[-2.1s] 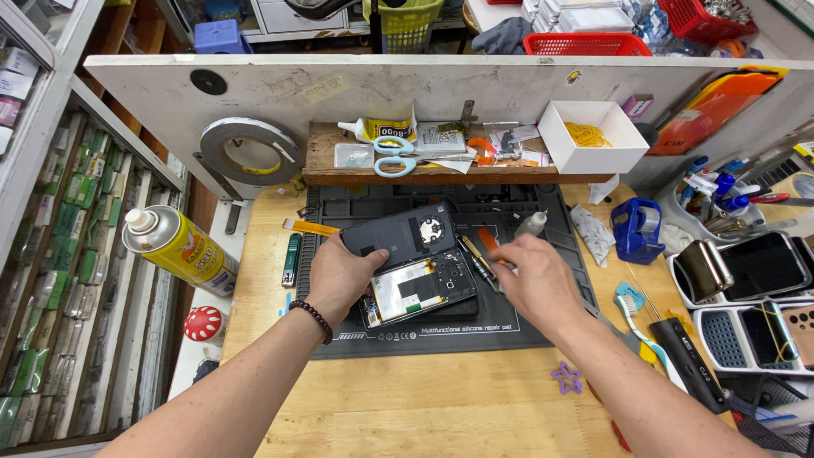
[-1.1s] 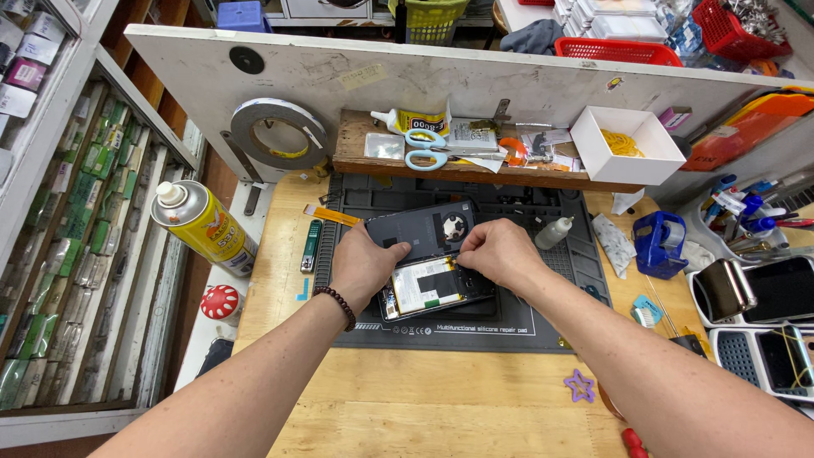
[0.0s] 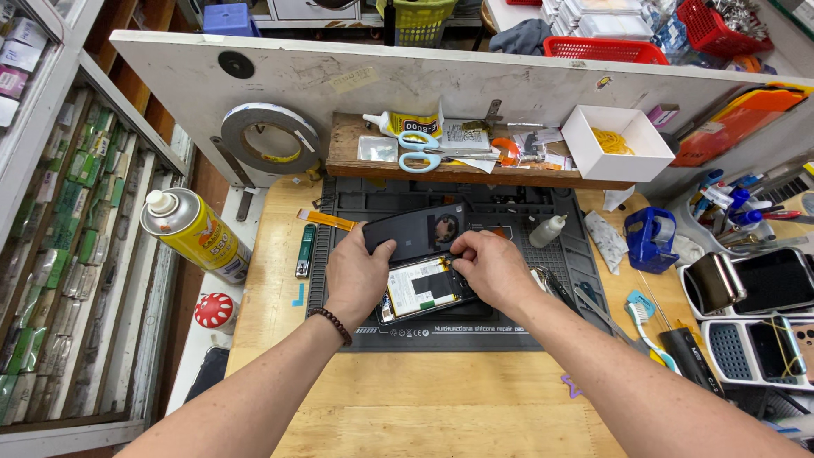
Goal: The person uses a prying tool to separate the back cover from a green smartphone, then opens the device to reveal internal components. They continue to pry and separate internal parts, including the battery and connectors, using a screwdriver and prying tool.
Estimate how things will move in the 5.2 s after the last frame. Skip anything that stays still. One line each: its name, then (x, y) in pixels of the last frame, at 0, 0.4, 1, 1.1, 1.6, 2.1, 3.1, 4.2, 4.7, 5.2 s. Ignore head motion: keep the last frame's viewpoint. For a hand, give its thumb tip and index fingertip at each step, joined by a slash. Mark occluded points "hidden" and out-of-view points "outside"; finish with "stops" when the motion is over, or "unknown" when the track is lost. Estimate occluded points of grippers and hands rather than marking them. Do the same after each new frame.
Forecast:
dark phone back cover: (415, 233) (407, 229) (399, 235) (398, 236) (411, 238) (414, 242) (403, 241) (407, 240) (364, 235) (251, 304)
thin black prying tool: hidden hidden hidden hidden (563, 298) (555, 275) (461, 263) (498, 272) (507, 279) (504, 263)
left hand: (392, 242)/(383, 235) (391, 243)/(389, 242) (381, 253)/(361, 224) (381, 254)/(361, 225) (383, 260)/(363, 224) (424, 276)/(406, 237) (437, 301)/(422, 258) (401, 261)/(386, 248) (344, 233)/(344, 225) (233, 329)/(215, 312)
right hand: (457, 267)/(457, 254) (483, 252)/(475, 242) (456, 263)/(449, 259) (456, 262)/(452, 254) (574, 295)/(578, 291) (552, 284)/(562, 277) (464, 274)/(458, 265) (493, 279)/(490, 269) (504, 283)/(500, 274) (494, 266)/(491, 256)

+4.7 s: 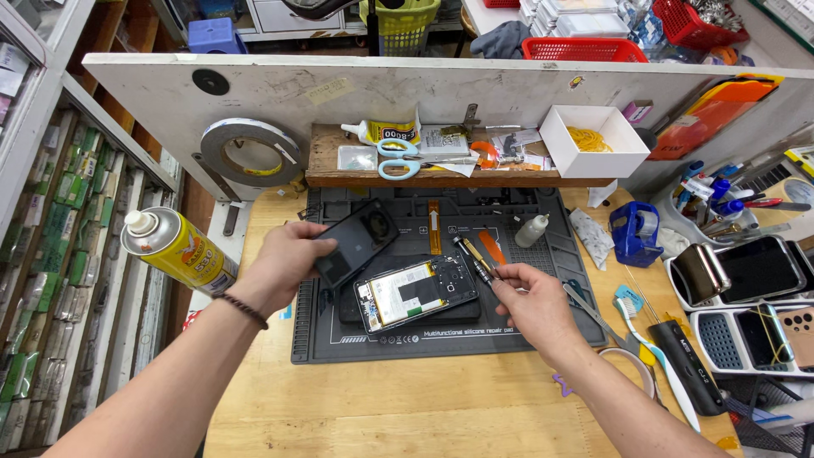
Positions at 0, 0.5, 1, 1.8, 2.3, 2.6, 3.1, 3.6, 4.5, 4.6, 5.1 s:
dark phone back cover: (352, 243) (242, 319) (254, 324) stops
opened green smartphone: (416, 291) (416, 291) (416, 291) (450, 258) (451, 245) (478, 261) (496, 266) (459, 255) (403, 287) (406, 285) (415, 291)
thin black prying tool: (499, 280) (494, 264) (522, 278) hidden hidden hidden hidden hidden (535, 307) (535, 307) hidden
left hand: (333, 242)/(333, 234) (226, 344)/(208, 328) (346, 308)/(328, 278) (440, 310)/(407, 254) (447, 284)/(441, 255) (457, 255)/(453, 248) (438, 232)/(444, 239) (465, 283)/(455, 246) (409, 289)/(397, 254) (404, 338)/(403, 251) (410, 348)/(407, 256)
right hand: (495, 284)/(491, 275) (484, 267)/(481, 258) (519, 286)/(523, 277) (479, 260)/(470, 257) (453, 246)/(445, 236) (504, 230)/(454, 239) (532, 232)/(455, 238) (462, 237)/(448, 223) (471, 300)/(472, 294) (470, 302)/(472, 294) (493, 278)/(496, 270)

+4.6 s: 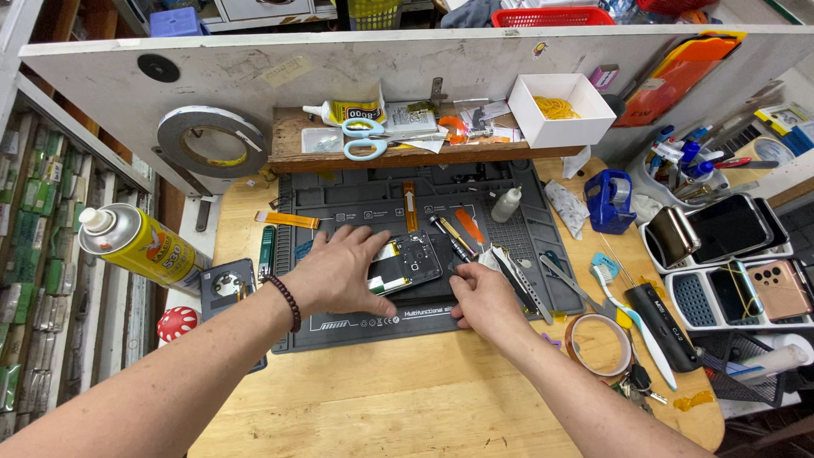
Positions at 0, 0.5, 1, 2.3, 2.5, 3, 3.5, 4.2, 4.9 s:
opened green smartphone: (388, 268) (397, 273) (393, 270) (409, 272) stops
gold screwdriver with purple cap: (458, 237) (458, 237) (474, 224) (445, 231) (452, 228) (459, 224) (437, 221) (421, 219) (423, 216)
left hand: (389, 320)/(383, 235) (395, 330)/(387, 239) (398, 323)/(379, 238) (413, 308)/(394, 252) (416, 310)/(396, 250) (417, 312)/(396, 256) (414, 309)/(393, 250) stops
right hand: (453, 281)/(456, 273) (475, 255)/(478, 247) (487, 226)/(489, 220) (445, 226)/(445, 211) (452, 221)/(452, 205) (459, 219)/(458, 205) (443, 219)/(444, 206) (426, 207)/(410, 203) (429, 208)/(421, 200)

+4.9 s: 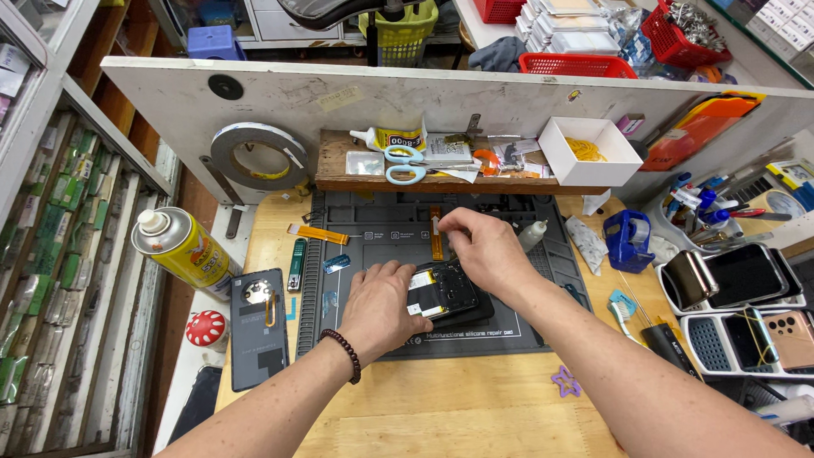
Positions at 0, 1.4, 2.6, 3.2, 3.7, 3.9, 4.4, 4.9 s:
opened green smartphone: (421, 293) (410, 307) (421, 302) (426, 299) (424, 298) (428, 301) (426, 295) (429, 292)
gold screwdriver with purple cap: (445, 242) (482, 246) (505, 269) (503, 276) (494, 279) (483, 275) (512, 273) (497, 276)
left hand: (428, 330)/(411, 270) (384, 234)/(380, 232) (411, 353)/(420, 266) (429, 347)/(434, 271) (430, 341)/(435, 260) (455, 306)/(451, 269) (440, 329)/(429, 271) (442, 332)/(424, 279)
right hand: (451, 234)/(444, 226) (481, 236)/(479, 227) (502, 260)/(501, 253) (499, 268)/(498, 260) (494, 268)/(496, 255) (484, 265)/(486, 255) (513, 264)/(512, 253) (499, 267)/(499, 256)

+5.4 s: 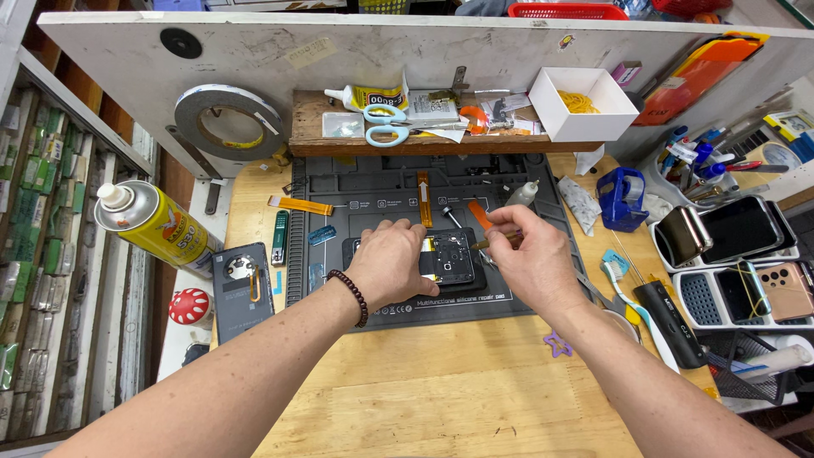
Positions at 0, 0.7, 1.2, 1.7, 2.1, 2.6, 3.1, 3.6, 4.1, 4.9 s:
gold screwdriver with purple cap: (491, 240) (463, 232) (458, 230) (459, 230) (464, 231) (465, 228) (463, 228) (455, 229) (461, 226) (477, 222)
left hand: (434, 298)/(416, 247) (434, 299)/(414, 251) (434, 296)/(416, 247) (435, 297)/(416, 248) (435, 294)/(416, 249) (435, 294)/(415, 247) (435, 297)/(415, 243) (433, 297)/(415, 245) (437, 297)/(419, 235) (447, 244)/(445, 239)
right hand: (490, 233)/(490, 221) (462, 236)/(459, 218) (461, 218)/(447, 214) (460, 224)/(456, 218) (466, 216)/(459, 211) (464, 222)/(465, 217) (462, 221)/(465, 217) (454, 228)/(452, 213) (474, 226)/(456, 214) (473, 218)/(470, 198)

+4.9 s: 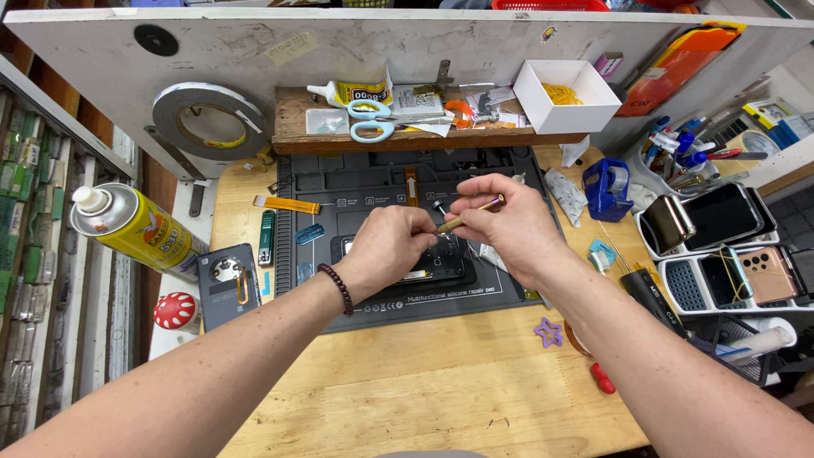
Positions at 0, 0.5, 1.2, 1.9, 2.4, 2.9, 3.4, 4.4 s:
gold screwdriver with purple cap: (466, 216) (465, 216) (456, 220) (410, 240) (407, 240) (409, 240) (418, 232) (475, 224)
left hand: (436, 239)/(434, 235) (341, 178)/(333, 179) (446, 238)/(440, 239) (400, 254)/(396, 259) (399, 253)/(393, 256) (399, 254)/(393, 257) (416, 244)/(414, 248) (465, 249)/(461, 252)
right hand: (462, 212)/(458, 192) (458, 205)/(459, 202) (463, 218)/(465, 201) (722, 182)/(721, 165) unknown

